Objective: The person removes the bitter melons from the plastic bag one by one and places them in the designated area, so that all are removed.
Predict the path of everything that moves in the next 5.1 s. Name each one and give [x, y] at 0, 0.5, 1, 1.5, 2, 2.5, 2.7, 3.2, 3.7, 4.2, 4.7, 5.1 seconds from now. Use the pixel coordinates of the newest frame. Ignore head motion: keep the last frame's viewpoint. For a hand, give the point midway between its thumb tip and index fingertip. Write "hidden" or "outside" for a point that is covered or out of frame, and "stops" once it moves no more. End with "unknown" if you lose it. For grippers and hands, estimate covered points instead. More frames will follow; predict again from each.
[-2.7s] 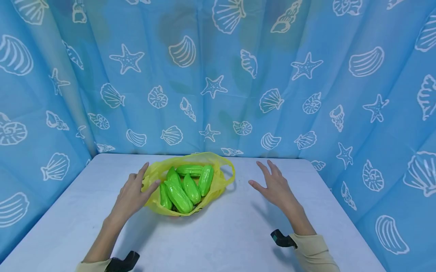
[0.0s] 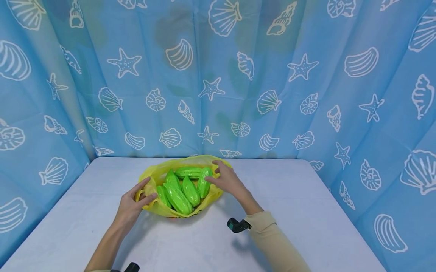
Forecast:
green bitter melon: [204, 183] [204, 183] [205, 182] [205, 182] [205, 182] [206, 182] [207, 181] [208, 181] [216, 180] [226, 180] [235, 178] [243, 176]
right hand: [213, 168] [210, 171] [210, 171] [209, 172] [209, 172] [210, 172] [211, 172] [213, 171] [220, 170] [230, 170] [239, 169] [247, 168]

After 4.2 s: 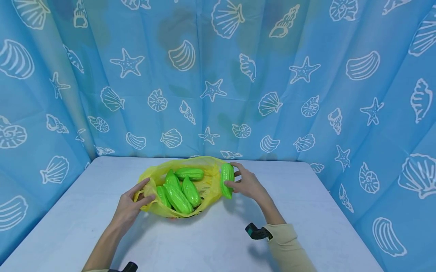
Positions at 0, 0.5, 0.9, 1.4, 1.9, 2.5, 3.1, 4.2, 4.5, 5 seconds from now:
green bitter melon: [227, 181] [236, 179] [244, 177] [247, 180] [246, 180] [243, 178] [244, 176] [240, 176] stops
right hand: [230, 171] [240, 170] [248, 169] [250, 171] [250, 172] [249, 170] [250, 170] [249, 171] [249, 168] [247, 165]

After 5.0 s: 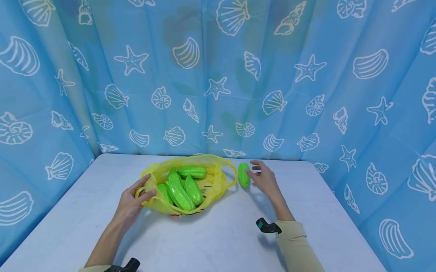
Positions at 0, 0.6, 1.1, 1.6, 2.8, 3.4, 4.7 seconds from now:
right hand: [250, 165] [243, 164] [237, 166] [232, 169] [220, 177] [213, 182] [195, 188]

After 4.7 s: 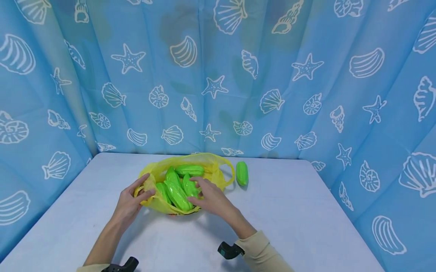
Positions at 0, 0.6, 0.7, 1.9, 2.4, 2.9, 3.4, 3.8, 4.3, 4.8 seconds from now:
pointed green bitter melon: [178, 196] [178, 196] [178, 196] [176, 195] [176, 195] [177, 194] [179, 192] [185, 191] [201, 190] [213, 186]
right hand: [193, 187] [182, 187] [181, 187] [180, 190] [180, 189] [181, 188] [184, 186] [189, 184] [204, 182] [216, 180]

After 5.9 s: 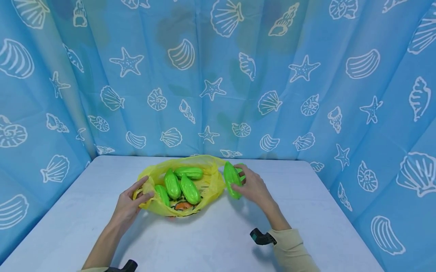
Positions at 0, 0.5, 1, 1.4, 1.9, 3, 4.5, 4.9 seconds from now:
pointed green bitter melon: [232, 180] [239, 178] [250, 175] stops
right hand: [236, 174] [243, 171] [253, 168] [257, 168] [258, 166] [257, 167] [260, 170] [258, 171]

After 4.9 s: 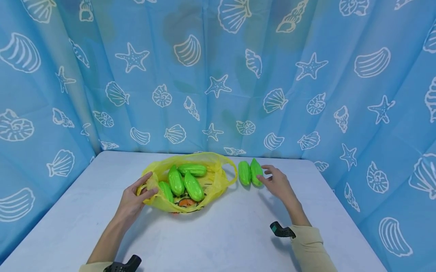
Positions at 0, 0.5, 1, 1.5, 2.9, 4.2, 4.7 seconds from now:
right hand: [262, 170] [257, 172] [253, 174] [243, 179] [206, 178] [196, 178] [194, 178]

